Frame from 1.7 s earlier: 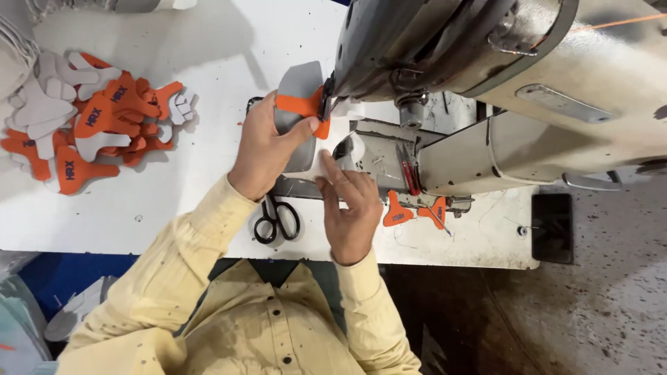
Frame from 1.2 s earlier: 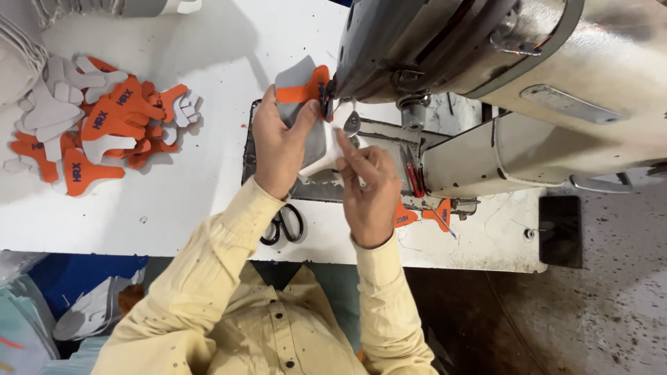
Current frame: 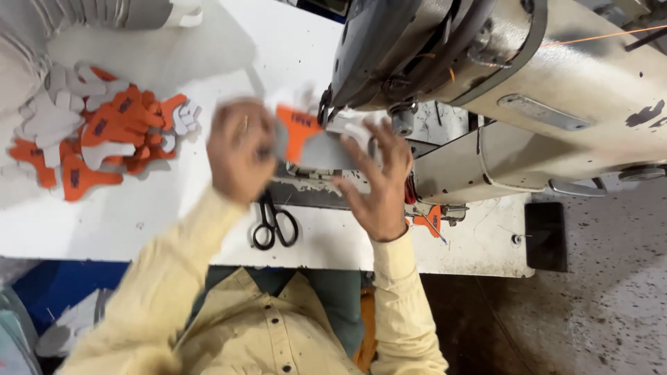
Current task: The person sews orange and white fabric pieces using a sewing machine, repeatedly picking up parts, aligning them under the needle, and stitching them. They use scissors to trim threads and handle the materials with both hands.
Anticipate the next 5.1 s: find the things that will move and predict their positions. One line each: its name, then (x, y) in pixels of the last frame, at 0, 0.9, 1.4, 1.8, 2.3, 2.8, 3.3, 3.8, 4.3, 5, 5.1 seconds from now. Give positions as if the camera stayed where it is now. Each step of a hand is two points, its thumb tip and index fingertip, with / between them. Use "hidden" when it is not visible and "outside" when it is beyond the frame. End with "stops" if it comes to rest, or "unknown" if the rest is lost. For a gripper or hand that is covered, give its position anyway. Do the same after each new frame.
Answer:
grey and white shoe upper with orange patch: (316, 143) (330, 140) (328, 124) (323, 114) (324, 112) (313, 125) stops
grey and white shoe upper: hidden hidden hidden hidden hidden outside (71, 184) (277, 183) (283, 185) (280, 186) (278, 187)
left hand: (275, 125)/(266, 126) (337, 182)/(330, 148) (319, 157)/(317, 127) (303, 137)/(313, 117) (302, 128)/(309, 113) outside outside (312, 230)/(297, 204) (309, 224)/(291, 192) (297, 237)/(289, 232) (299, 235)/(289, 230)
right hand: (338, 171)/(343, 138) (367, 124)/(353, 115) (372, 123)/(355, 112) (367, 132)/(358, 119) (501, 204)/(545, 192) (393, 250)/(389, 246) (333, 264)/(315, 257) (329, 243)/(339, 208) (331, 227)/(326, 210) (327, 234)/(319, 217) (319, 239)/(317, 216)

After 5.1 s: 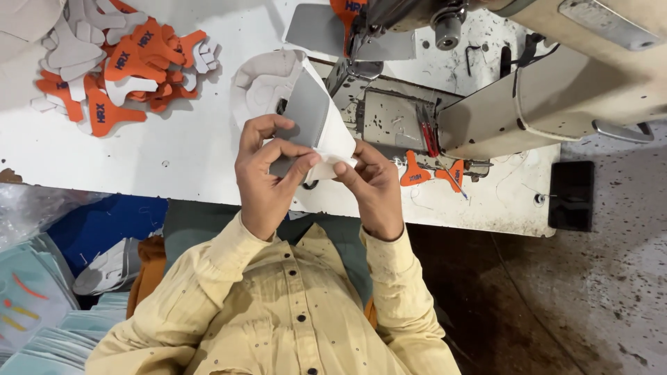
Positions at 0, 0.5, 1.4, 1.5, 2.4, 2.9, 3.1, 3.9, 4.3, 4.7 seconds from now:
grey and white shoe upper: (295, 115) (297, 116) (300, 116) (299, 116) (306, 126) (303, 115) (303, 112) stops
orange HRX patch: hidden hidden (127, 57) (127, 57) (129, 94) (287, 166) (314, 153) (323, 148) stops
left hand: (318, 157)/(308, 152) (315, 157)/(305, 152) (322, 156)/(301, 142) (320, 156)/(298, 147) (150, 101)/(138, 99) (284, 163)/(284, 148) (308, 153)/(301, 136) (318, 148)/(312, 137) stops
right hand: (338, 166)/(335, 145) (348, 163)/(339, 143) (343, 162)/(341, 147) (342, 162)/(342, 145) (348, 156)/(351, 145) (341, 153)/(346, 139) (343, 151)/(344, 139) (342, 152)/(344, 138) (341, 153)/(343, 140) (336, 154)/(342, 144)

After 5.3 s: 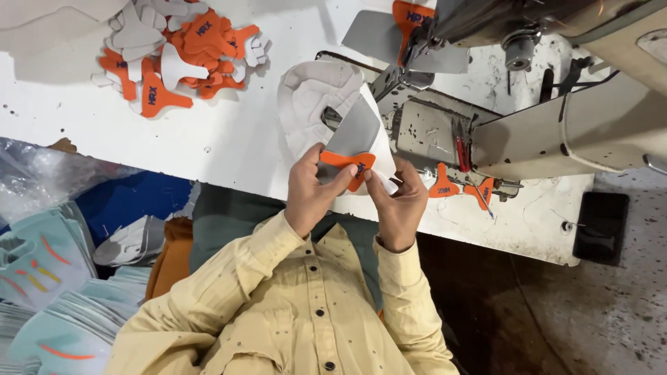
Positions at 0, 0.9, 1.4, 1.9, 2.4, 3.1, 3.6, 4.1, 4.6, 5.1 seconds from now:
grey and white shoe upper: (339, 123) (403, 164) (411, 87) (408, 76) (410, 76) (412, 54) (415, 55) (400, 54) (394, 49) (396, 49)
orange HRX patch: (354, 167) (406, 162) (420, 76) (412, 70) (415, 65) (417, 46) (413, 39) (407, 34) (401, 31) (403, 29)
left hand: (353, 170)/(343, 165) (393, 176)/(388, 135) (406, 86)/(404, 36) (400, 74)/(405, 18) (399, 70)/(405, 19) (412, 38)/(446, 15) (408, 32)/(452, 17) (390, 41)/(406, 3) (390, 40)/outside (387, 34)/outside
right hand: (367, 173)/(378, 160) (443, 201)/(417, 161) (465, 117)/(427, 70) (453, 110)/(427, 66) (459, 116)/(436, 70) (429, 104)/(438, 56) (422, 101)/(434, 50) (453, 86)/(439, 55) (458, 82)/(444, 42) (461, 77)/(446, 40)

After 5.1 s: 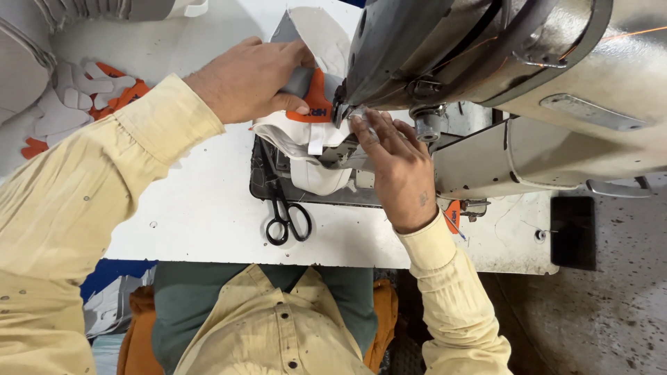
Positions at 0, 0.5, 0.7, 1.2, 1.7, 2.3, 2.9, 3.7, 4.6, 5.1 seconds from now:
grey and white shoe upper with orange patch: (315, 40) (315, 40) (315, 40) (315, 40) (315, 40) (216, 154) hidden hidden hidden hidden
grey and white shoe upper: (311, 125) (324, 149) (322, 148) (326, 134) (324, 144) stops
orange HRX patch: (314, 104) (322, 147) (317, 144) (322, 125) (317, 127) (317, 127) (317, 127) (320, 122) (319, 109) (314, 115)
black scissors: (281, 208) (281, 208) (281, 208) (281, 208) (270, 248) (298, 249) (283, 223) (287, 218) stops
left hand: (301, 109)/(307, 57) (324, 162)/(296, 144) (317, 158)/(291, 140) (328, 138)/(297, 132) (275, 194)/(256, 175) (233, 153)/(208, 139) (256, 123)/(233, 87) (326, 138)/(327, 120) (329, 126)/(316, 109) (292, 145)/(287, 129)
right hand: (381, 142)/(355, 115) (351, 93)/(350, 77) (342, 96)/(344, 75) (390, 98)/(375, 90) (278, 242)/(282, 213) (286, 255)/(300, 232) (311, 238)/(314, 219) (337, 197)/(336, 173) (369, 166)/(363, 142) (371, 166)/(362, 142)

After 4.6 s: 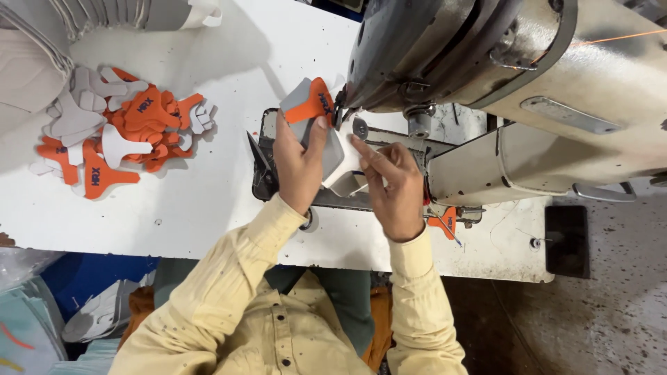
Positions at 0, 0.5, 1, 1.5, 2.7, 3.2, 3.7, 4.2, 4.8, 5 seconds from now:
grey and white shoe upper: (323, 133) (321, 134) (324, 148) (323, 146) (331, 113) (324, 107) stops
orange HRX patch: (316, 104) (311, 109) (316, 140) (316, 136) (322, 105) (325, 95) stops
grey and white shoe upper: hidden hidden hidden hidden hidden hidden outside (123, 224) (298, 210) (294, 195)
left hand: (324, 119)/(313, 104) (289, 137)/(285, 123) (299, 172)/(296, 160) (310, 182)/(311, 145) (297, 130)/(309, 115) (289, 144)/(295, 112) outside (25, 239)/(14, 222) (312, 242)/(311, 216) (320, 221)/(297, 201)
right hand: (362, 159)/(356, 134) (364, 159)/(355, 135) (351, 169)/(349, 142) (363, 139)/(352, 132) (387, 157)/(379, 144) (522, 201)/(570, 189) (396, 248)/(389, 241) (300, 266)/(286, 252) (346, 251)/(352, 218) (337, 239)/(349, 207)

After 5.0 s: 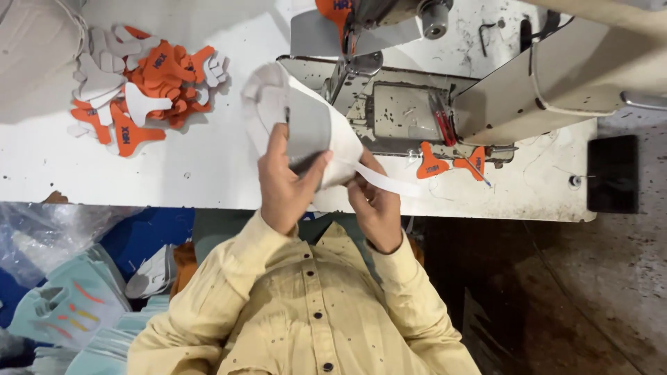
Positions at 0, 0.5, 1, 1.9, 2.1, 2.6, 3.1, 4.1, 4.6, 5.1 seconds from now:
grey and white shoe upper: (302, 130) (301, 122) (291, 117) (284, 119) (288, 118) (292, 133) (290, 116) (294, 118) (290, 115) (289, 114)
orange HRX patch: (143, 103) (143, 103) (143, 103) (143, 103) (143, 103) (136, 108) (275, 160) (292, 186) (308, 153) (309, 150)
left hand: (330, 153)/(306, 133) (325, 153)/(272, 98) (307, 157)/(295, 163) (306, 155)/(280, 169) (313, 155)/(286, 174) (144, 114)/(113, 115) (294, 171)/(264, 155) (284, 185)/(279, 166) (299, 155)/(298, 146) (299, 151)/(295, 154)
right hand: (349, 177)/(360, 145) (348, 160)/(347, 139) (336, 165)/(335, 140) (339, 164)/(329, 147) (331, 160)/(333, 147) (336, 159)/(339, 151) (330, 156)/(332, 149) (332, 150)/(333, 144) stops

